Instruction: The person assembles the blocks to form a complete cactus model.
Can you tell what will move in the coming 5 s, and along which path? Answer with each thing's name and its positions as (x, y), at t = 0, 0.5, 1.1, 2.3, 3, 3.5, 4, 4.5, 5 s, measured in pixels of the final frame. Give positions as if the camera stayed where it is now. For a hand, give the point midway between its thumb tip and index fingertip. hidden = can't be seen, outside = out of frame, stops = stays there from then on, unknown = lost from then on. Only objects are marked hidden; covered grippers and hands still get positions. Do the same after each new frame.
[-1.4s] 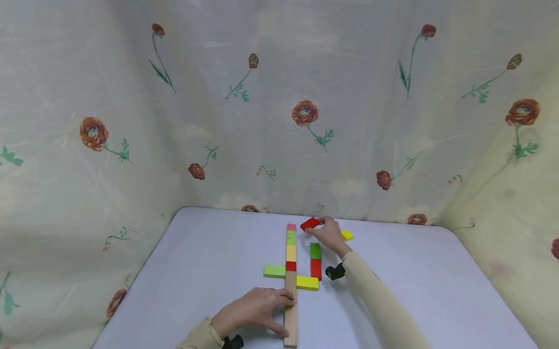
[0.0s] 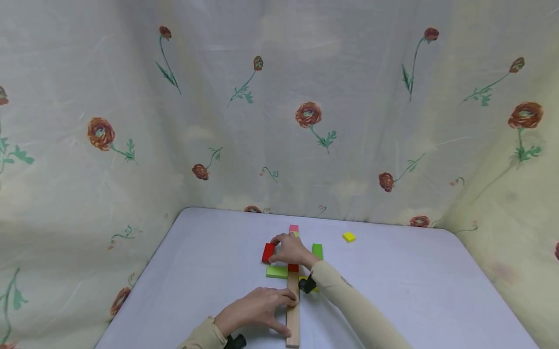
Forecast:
right hand: (276, 247) (277, 248) (277, 249) (291, 239) (334, 231) (352, 231) (353, 234) (353, 235) (348, 232)

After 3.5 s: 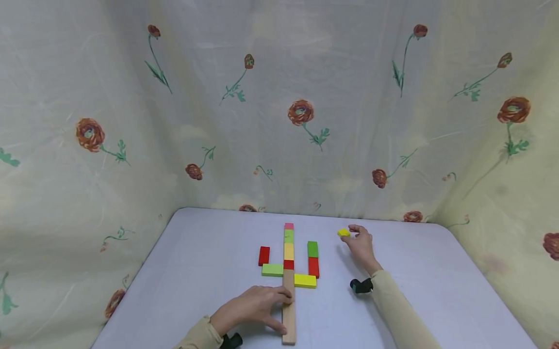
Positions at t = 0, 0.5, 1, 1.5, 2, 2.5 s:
small yellow square block: (344, 233) (343, 232) (343, 233) (339, 230) (315, 227) (284, 231)
right hand: (347, 228) (348, 231) (348, 232) (343, 229) (321, 225) (292, 228)

